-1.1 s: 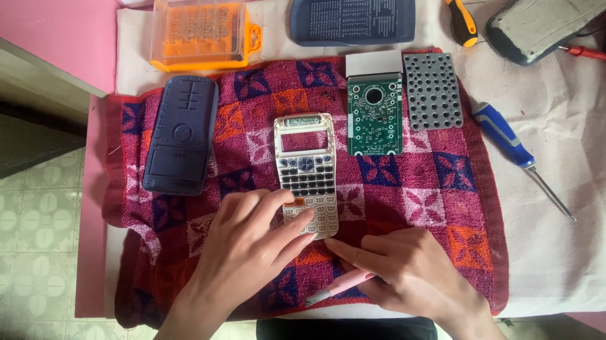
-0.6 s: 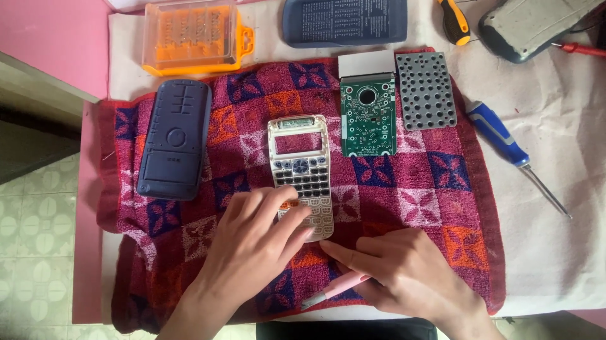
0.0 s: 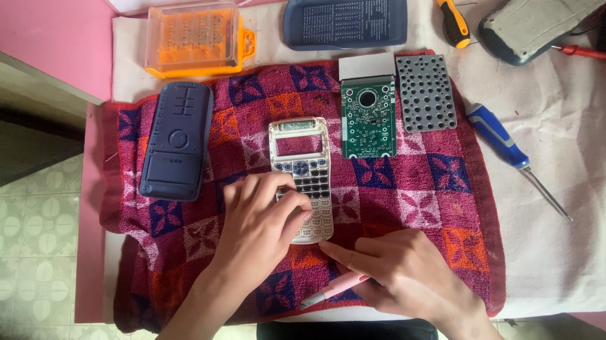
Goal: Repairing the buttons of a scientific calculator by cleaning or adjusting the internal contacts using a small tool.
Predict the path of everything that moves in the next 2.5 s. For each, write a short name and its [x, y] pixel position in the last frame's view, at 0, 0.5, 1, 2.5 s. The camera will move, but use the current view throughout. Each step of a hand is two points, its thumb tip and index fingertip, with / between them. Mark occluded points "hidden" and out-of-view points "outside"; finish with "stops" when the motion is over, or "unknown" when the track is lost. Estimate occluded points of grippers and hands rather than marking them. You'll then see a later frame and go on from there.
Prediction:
pink-handled tweezers: [336, 286] [336, 287] [305, 279] [278, 279]
small white calculator buttons: hidden hidden [199, 270] [230, 233]
left hand: [306, 216]/[300, 206] [309, 214]/[299, 207] [198, 253]/[210, 254] [218, 225]/[215, 204]
right hand: [353, 270]/[323, 245] [352, 271]/[322, 242] [319, 263]/[301, 239] [283, 247]/[284, 235]

